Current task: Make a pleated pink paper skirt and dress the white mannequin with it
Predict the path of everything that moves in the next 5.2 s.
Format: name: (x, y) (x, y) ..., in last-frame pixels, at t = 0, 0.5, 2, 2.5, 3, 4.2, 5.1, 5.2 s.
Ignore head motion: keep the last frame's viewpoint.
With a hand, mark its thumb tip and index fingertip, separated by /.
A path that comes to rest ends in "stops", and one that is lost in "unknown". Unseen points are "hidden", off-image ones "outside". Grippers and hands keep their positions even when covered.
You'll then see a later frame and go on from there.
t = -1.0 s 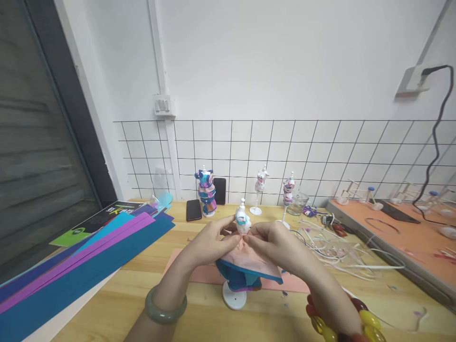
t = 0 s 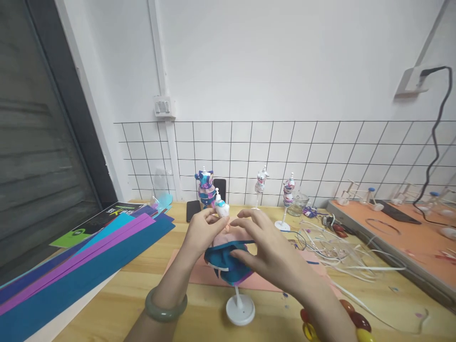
white mannequin with pink and teal paper skirt: (230, 255) (224, 252) (238, 261) (238, 261) (237, 265) stops
left hand: (230, 217)/(228, 215) (224, 210)/(223, 210) (241, 236)/(246, 227) (245, 240)/(249, 222) stops
right hand: (239, 246)/(231, 227) (234, 240)/(228, 248) (242, 240)/(255, 251) (243, 240)/(254, 252) (243, 242)/(255, 254) (248, 243)/(256, 259) (249, 240)/(255, 251) (248, 240)/(255, 250)

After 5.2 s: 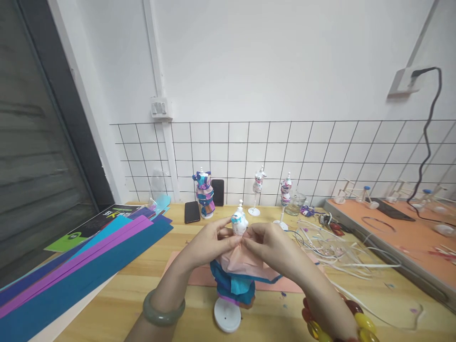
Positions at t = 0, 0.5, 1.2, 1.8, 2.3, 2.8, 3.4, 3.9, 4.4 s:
white mannequin with pink and teal paper skirt: (235, 267) (238, 262) (237, 262) (237, 260) (238, 261) (239, 261) (239, 261) (230, 254) (228, 259)
left hand: (245, 240)/(247, 222) (243, 233)/(246, 229) (242, 235)/(249, 222) (240, 236)/(245, 228) (241, 238)/(247, 227) (243, 239)/(248, 230) (246, 235)/(250, 226) (230, 217)/(228, 217) (231, 219)/(226, 225)
right hand: (246, 240)/(253, 251) (245, 237)/(250, 247) (245, 236)/(251, 247) (245, 240)/(256, 251) (242, 242)/(249, 255) (244, 242)/(258, 251) (247, 240)/(256, 250) (251, 244)/(238, 235) (243, 257)/(234, 259)

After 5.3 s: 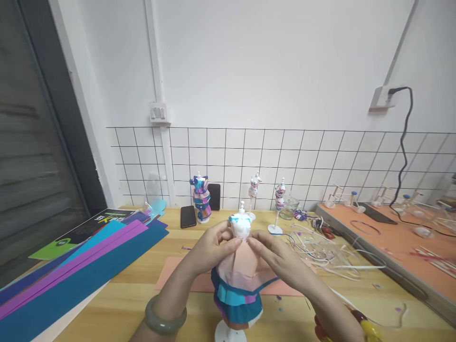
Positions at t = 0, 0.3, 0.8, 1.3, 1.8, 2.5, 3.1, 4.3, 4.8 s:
left hand: (242, 240)/(247, 228) (243, 241)/(249, 231) (247, 246)/(249, 240) (250, 251)/(253, 241) (248, 249)/(251, 240) (249, 250)/(252, 242) (252, 252)/(253, 245) (248, 248)/(254, 233) (247, 249)/(253, 232)
right hand: (251, 237)/(248, 248) (250, 241)/(263, 258) (249, 249)/(257, 263) (252, 251)/(263, 266) (253, 251)/(259, 267) (253, 249)/(257, 260) (253, 251)/(261, 256) (254, 253)/(262, 263) (257, 252)/(264, 267)

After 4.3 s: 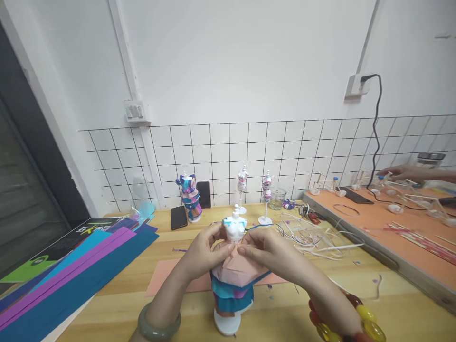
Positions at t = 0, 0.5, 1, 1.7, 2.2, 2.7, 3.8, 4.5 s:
white mannequin with pink and teal paper skirt: (234, 271) (233, 271) (233, 271) (234, 272) (233, 272) (221, 260) (222, 270) (234, 271)
left hand: (234, 245)/(240, 229) (233, 245)/(239, 228) (235, 247)/(239, 233) (236, 248)/(240, 235) (238, 244)/(240, 233) (220, 221)/(216, 220) (224, 232)/(225, 213) (233, 239)/(237, 229)
right hand: (240, 249)/(248, 258) (242, 248)/(249, 262) (242, 250)/(243, 262) (243, 248)/(260, 258) (240, 247)/(254, 257) (236, 254)/(228, 241) (237, 233)/(234, 236) (236, 243)/(243, 250)

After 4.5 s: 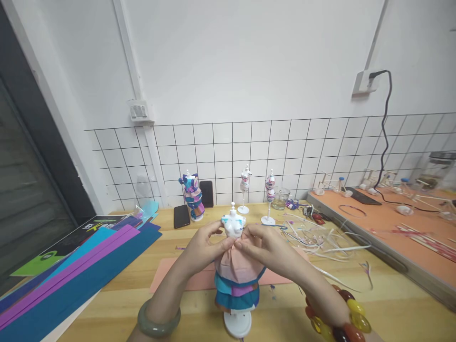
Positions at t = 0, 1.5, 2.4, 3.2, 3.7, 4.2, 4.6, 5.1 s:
white mannequin with pink and teal paper skirt: (237, 270) (237, 270) (238, 270) (229, 261) (222, 257) (237, 269) stops
left hand: (235, 238)/(239, 229) (237, 243)/(240, 236) (236, 246)/(240, 237) (229, 227)/(229, 220) (221, 219)/(219, 213) (240, 244)/(241, 224) (219, 218)/(205, 197) (222, 221)/(212, 203)
right hand: (238, 242)/(246, 250) (245, 247)/(244, 259) (244, 244)/(257, 256) (241, 248)/(239, 233) (236, 249)/(235, 263) (244, 227)/(243, 212) (244, 225)/(241, 228) (243, 227)/(239, 228)

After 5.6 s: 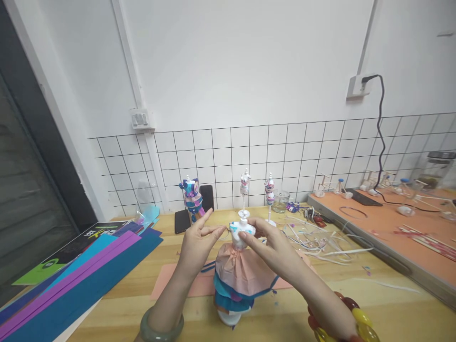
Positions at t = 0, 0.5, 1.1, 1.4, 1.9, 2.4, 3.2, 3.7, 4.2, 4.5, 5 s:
left hand: (224, 225)/(211, 208) (241, 249)/(242, 232) (229, 242)/(233, 235) (231, 244)/(235, 234) (233, 244)/(234, 235) stops
right hand: (242, 232)/(239, 234) (242, 232)/(238, 232) (237, 242)/(235, 248) (236, 248)/(241, 256) (237, 247)/(248, 257) (237, 250)/(238, 261) (239, 248)/(245, 257) (239, 248)/(246, 257) (240, 252)/(242, 260) (239, 253)/(238, 260) (239, 249)/(243, 257)

